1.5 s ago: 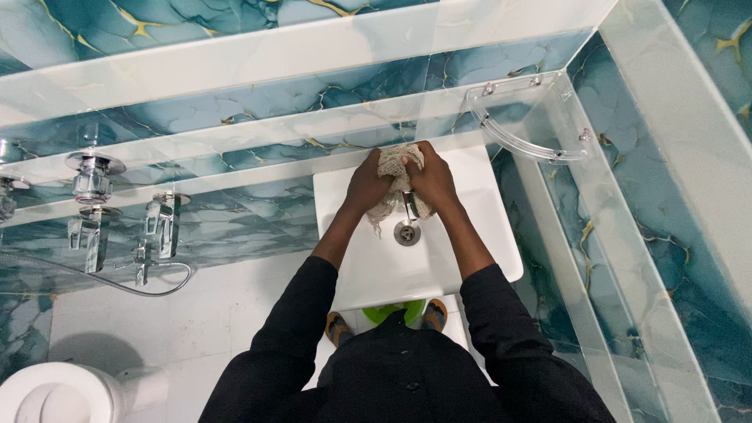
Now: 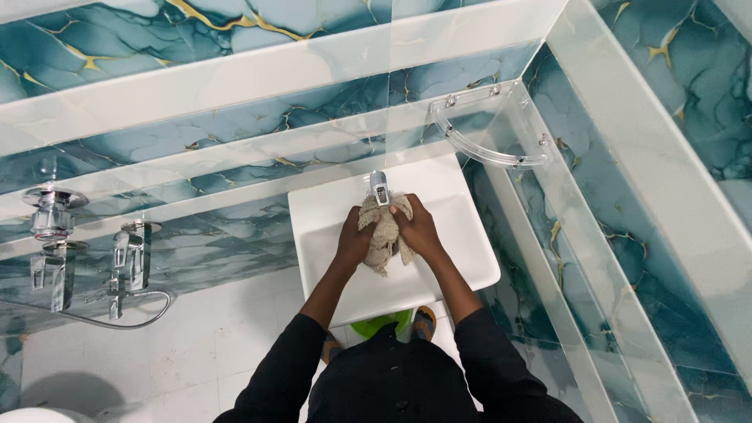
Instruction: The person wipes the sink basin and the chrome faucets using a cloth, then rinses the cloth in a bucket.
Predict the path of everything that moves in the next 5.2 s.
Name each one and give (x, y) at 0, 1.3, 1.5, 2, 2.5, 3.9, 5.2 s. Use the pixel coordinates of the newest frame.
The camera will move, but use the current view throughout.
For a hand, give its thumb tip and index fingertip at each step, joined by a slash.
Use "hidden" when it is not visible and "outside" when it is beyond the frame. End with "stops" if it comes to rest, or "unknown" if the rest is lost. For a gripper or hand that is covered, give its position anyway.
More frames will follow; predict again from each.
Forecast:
beige knitted cloth: (385, 229) (392, 244) (388, 230) (390, 224) (413, 250) (447, 173) (467, 207)
left hand: (377, 219)/(372, 215) (385, 239)/(381, 229) (378, 223)/(377, 214) (380, 219)/(375, 211) (411, 254)/(394, 233) (437, 179)/(445, 149) (457, 236)/(464, 198)
right hand: (391, 208)/(397, 201) (401, 227)/(404, 223) (396, 208)/(400, 203) (398, 203)/(399, 199) (423, 233)/(424, 227) (458, 174)/(458, 153) (472, 233)/(475, 199)

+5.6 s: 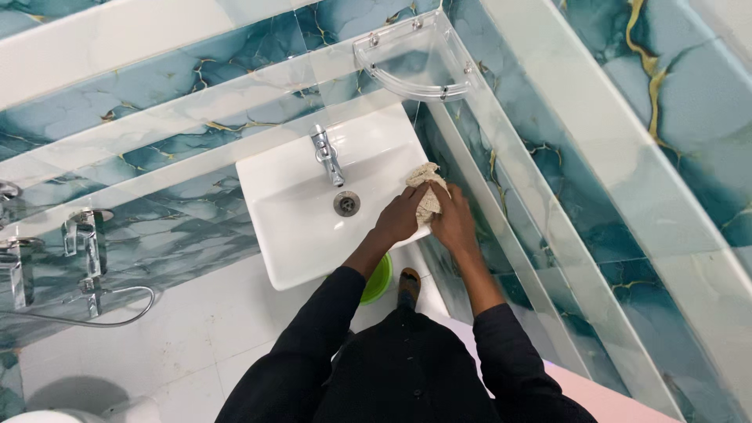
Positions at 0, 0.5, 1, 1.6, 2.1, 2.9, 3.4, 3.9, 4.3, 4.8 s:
beige knitted cloth: (427, 192) (401, 223) (320, 250) (304, 261) (279, 221) (265, 170) (287, 245) (249, 277) (189, 282) (104, 224)
left hand: (421, 216)/(428, 180) (388, 230)/(400, 216) (306, 270)/(317, 244) (300, 286)/(303, 262) (285, 244)/(276, 216) (276, 188)/(262, 162) (289, 264)/(281, 233) (247, 289)/(235, 260) (191, 302)/(163, 268) (115, 247)/(60, 222)
right hand: (441, 213)/(434, 182) (395, 244)/(403, 228) (332, 277)/(322, 251) (315, 290)/(310, 265) (289, 244)/(282, 220) (270, 189)/(263, 163) (293, 260)/(289, 229) (249, 278)/(247, 259) (193, 281)/(186, 262) (130, 219)/(87, 194)

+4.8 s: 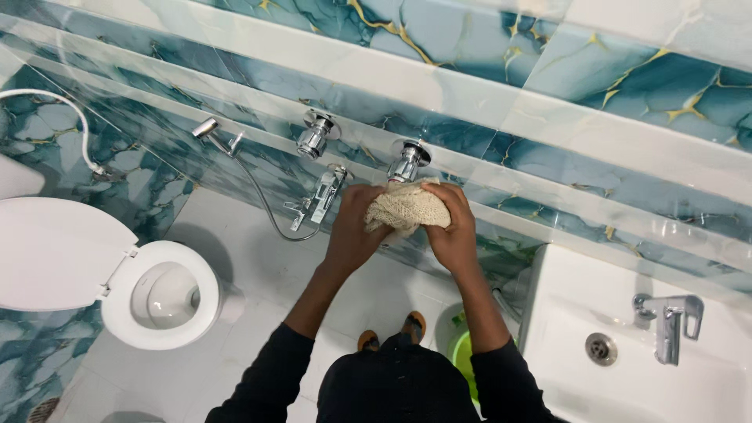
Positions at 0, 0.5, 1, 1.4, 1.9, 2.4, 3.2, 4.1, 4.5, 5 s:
beige knitted cloth: (407, 209) (425, 181) (421, 180) (425, 186) (409, 192) (422, 186) (427, 182) (413, 182) (420, 190) (413, 186)
left hand: (391, 226)/(384, 188) (416, 193)/(416, 151) (411, 183)/(409, 151) (405, 183)/(411, 152) (383, 198)/(392, 171) (399, 186)/(406, 160) (409, 187)/(412, 150) (390, 196)/(392, 177) (395, 188)/(400, 163) (388, 197)/(391, 178)
right hand: (423, 218)/(423, 185) (429, 197)/(447, 170) (437, 192)/(453, 167) (439, 199)/(454, 177) (431, 209)/(437, 183) (440, 193)/(448, 171) (447, 196)/(462, 171) (429, 194)/(443, 174) (422, 212)/(424, 196) (424, 205)/(442, 186)

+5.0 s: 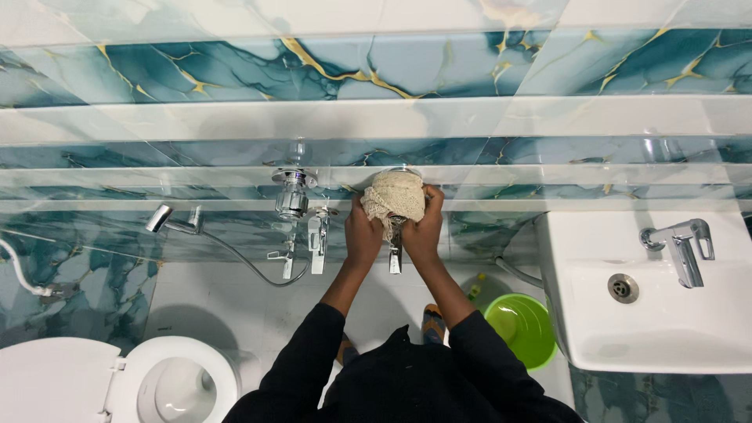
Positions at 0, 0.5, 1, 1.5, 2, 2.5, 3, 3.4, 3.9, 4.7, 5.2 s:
beige knitted cloth: (395, 197) (390, 202) (395, 205) (404, 203) (425, 200) (413, 186) (437, 187) (430, 189) (406, 188) (439, 193) (417, 189)
left hand: (375, 217)/(370, 198) (389, 218)/(375, 203) (374, 217)/(373, 193) (382, 228)/(378, 212) (417, 224)/(393, 175) (393, 195)/(396, 165) (416, 195)/(426, 167) (404, 200)/(407, 172) (419, 213)/(409, 195) (415, 184)/(431, 159) (407, 208)/(401, 187)
right hand: (413, 211)/(424, 187) (399, 221)/(417, 196) (401, 227)/(416, 204) (411, 204)/(435, 182) (427, 232)/(461, 185) (438, 187)/(440, 168) (449, 191)/(454, 172) (455, 199)/(459, 174) (408, 204)/(402, 182) (440, 190)/(424, 179) (439, 189)/(441, 163)

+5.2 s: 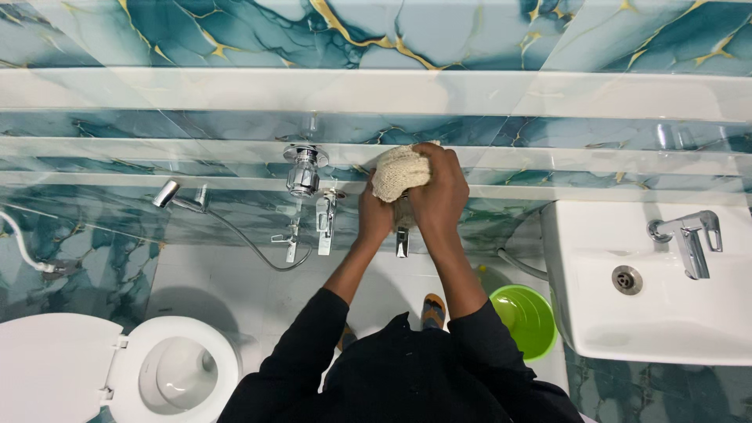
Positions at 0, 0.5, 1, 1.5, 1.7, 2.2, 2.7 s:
beige knitted cloth: (401, 173) (395, 173) (424, 175) (418, 178) (405, 181) (408, 182) (389, 181)
left hand: (394, 193)/(388, 171) (406, 190)/(413, 182) (390, 183)/(395, 158) (386, 191)/(388, 153) (397, 210)/(385, 153) (405, 175)/(394, 155) (367, 178)/(369, 163)
right hand: (418, 172)/(419, 145) (402, 184)/(393, 156) (436, 181)/(441, 166) (418, 199)/(445, 155) (412, 172)/(430, 149) (428, 170)/(421, 170) (391, 162)/(407, 164)

